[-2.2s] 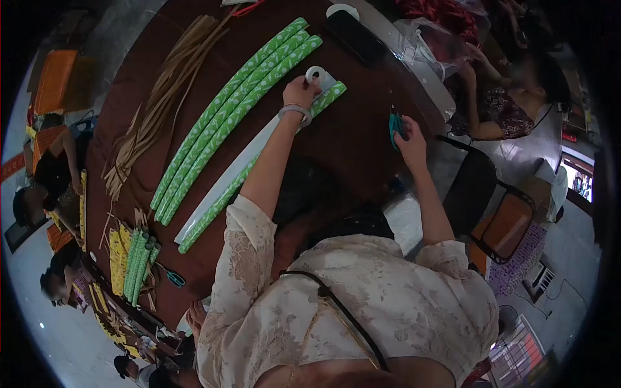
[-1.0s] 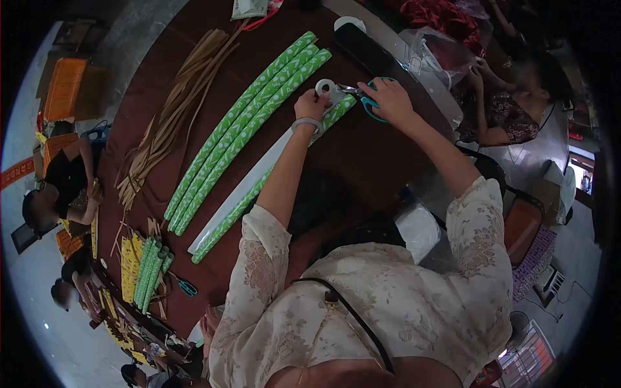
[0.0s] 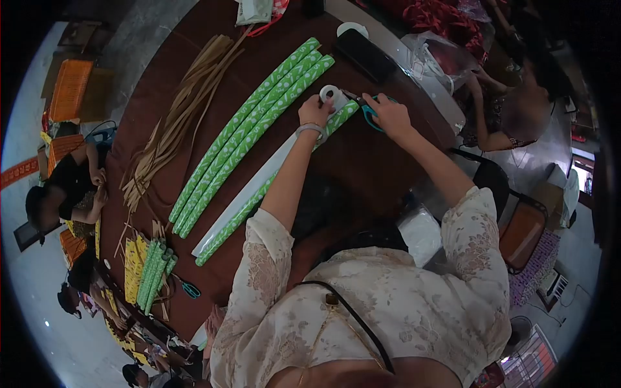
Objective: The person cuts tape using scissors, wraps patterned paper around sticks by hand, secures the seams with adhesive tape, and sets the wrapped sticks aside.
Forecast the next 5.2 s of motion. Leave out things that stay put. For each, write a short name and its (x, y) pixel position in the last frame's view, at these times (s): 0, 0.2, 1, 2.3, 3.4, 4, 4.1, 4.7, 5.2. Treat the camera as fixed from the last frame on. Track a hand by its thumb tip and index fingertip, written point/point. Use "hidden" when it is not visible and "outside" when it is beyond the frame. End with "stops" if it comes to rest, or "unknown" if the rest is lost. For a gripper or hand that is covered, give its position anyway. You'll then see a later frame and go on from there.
teal-handled scissors: (366, 107) (375, 104) (423, 110) stops
white tape roll: (330, 95) (328, 95) (365, 127) (365, 127) (365, 127) (365, 127) (365, 127) (388, 108) (389, 110)
green patterned paper-wrapped stick: (262, 189) (262, 189) (262, 189) (248, 206) (246, 208) (246, 211) (250, 199) (255, 202) (256, 198)
left hand: (331, 101)/(327, 103) (330, 101)/(326, 106) (350, 156)/(355, 143) (222, 237)/(214, 231) (227, 232)/(220, 228) (227, 232)/(220, 228) (227, 232)/(221, 228) (236, 224)/(228, 221) (239, 220)/(230, 211)
right hand: (376, 116)/(366, 96) (384, 116)/(379, 95) (359, 92)/(358, 84) (326, 101)/(320, 92) (325, 114)/(328, 111) (340, 106)/(333, 102) (355, 121)/(351, 111) (387, 114)/(390, 108) (315, 151)/(306, 137)

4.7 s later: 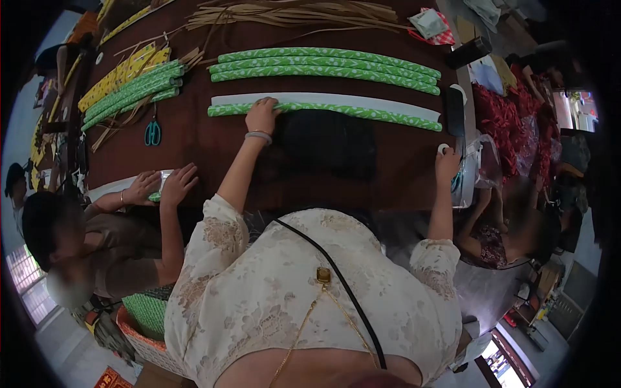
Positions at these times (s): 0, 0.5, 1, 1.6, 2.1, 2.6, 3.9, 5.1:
green patterned paper-wrapped stick: (328, 106) (329, 106) (328, 107) (326, 107) (327, 105) (325, 103) (332, 104) (310, 104)
left hand: (278, 110)/(276, 102) (279, 112)/(280, 99) (279, 113)/(278, 107) (278, 112)/(279, 107) (280, 110)/(280, 103) (279, 112)/(279, 104) (279, 112)/(278, 96) (216, 101)/(213, 97)
right hand: (440, 152)/(445, 151) (385, 125)/(389, 112) (384, 125)/(389, 113) (383, 118)/(382, 110) (307, 105)/(295, 100) (322, 100)/(313, 94) (415, 124)/(413, 120) (217, 96)/(222, 95)

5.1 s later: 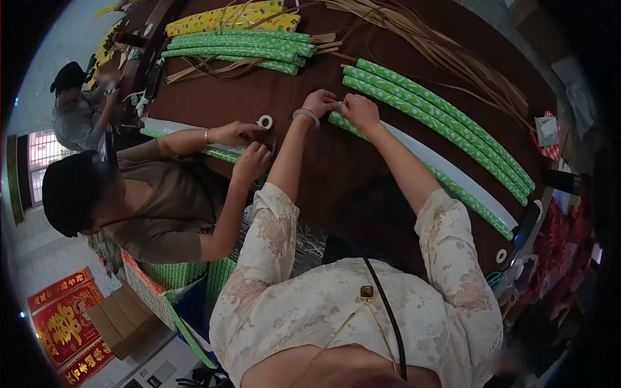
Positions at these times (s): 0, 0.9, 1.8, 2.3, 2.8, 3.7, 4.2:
green patterned paper-wrapped stick: (432, 169) (432, 168) (439, 165) (445, 175) stops
white tape backing strip: hidden hidden (521, 275) (517, 260) (522, 277) stops
left hand: (337, 105)/(334, 98) (336, 107)/(334, 99) (330, 95)/(327, 88) (409, 139)/(415, 135) (412, 135)/(415, 133) (409, 146)/(414, 144) (409, 147)/(414, 144)
right hand: (343, 103)/(347, 103) (338, 106)/(347, 102) (533, 305)/(533, 296) (495, 249)/(497, 245) (467, 188)/(468, 184) (471, 185)/(471, 180) (470, 184)/(466, 173)

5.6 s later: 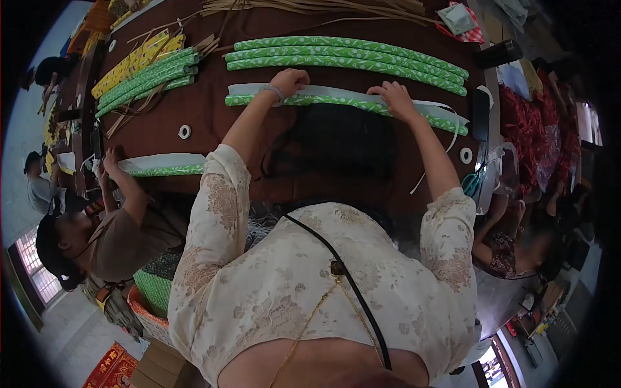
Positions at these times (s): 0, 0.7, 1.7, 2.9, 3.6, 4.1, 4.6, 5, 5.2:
green patterned paper-wrapped stick: (349, 100) (349, 100) (351, 99) (348, 99) (353, 102) (355, 100) (359, 101) stops
white tape backing strip: (456, 128) (456, 128) (456, 128) (456, 128) (456, 128) (449, 164) (537, 152) (519, 175) (512, 189)
left hand: (303, 87)/(305, 82) (304, 86)/(305, 81) (303, 87)/(306, 80) (306, 106)/(310, 94) (303, 99)/(304, 97) stops
right hand: (385, 98)/(371, 93) (387, 101)/(383, 84) (385, 115)/(379, 103) (383, 117)/(379, 103) (382, 116)/(379, 104) (470, 123)/(470, 125) (564, 222)/(557, 211) (529, 208)/(531, 216) (510, 226)/(514, 228)

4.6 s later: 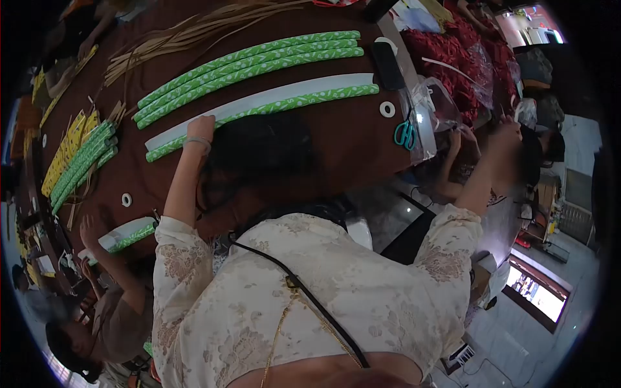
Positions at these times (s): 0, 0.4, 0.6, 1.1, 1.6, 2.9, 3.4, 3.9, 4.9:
white tape backing strip: (456, 71) (449, 103) (449, 119) (455, 112) (440, 113) (434, 108) (427, 96) stops
right hand: (518, 124)/(507, 117) (476, 129)/(483, 135) (465, 154)/(471, 155) (484, 108)/(486, 115) (458, 111)/(456, 105) (418, 92)/(417, 85) (335, 101)/(333, 87) (364, 77)/(366, 70) (370, 78)/(370, 75)

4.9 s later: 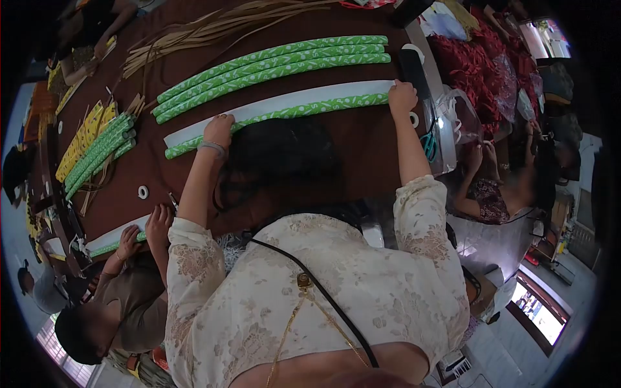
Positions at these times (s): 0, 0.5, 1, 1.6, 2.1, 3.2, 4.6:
right hand: (396, 86)/(396, 83) (401, 82)/(402, 78) (398, 81)/(399, 80) (397, 79)/(398, 81) (404, 76)/(398, 77) (361, 105)/(361, 92) (359, 154)/(357, 148)

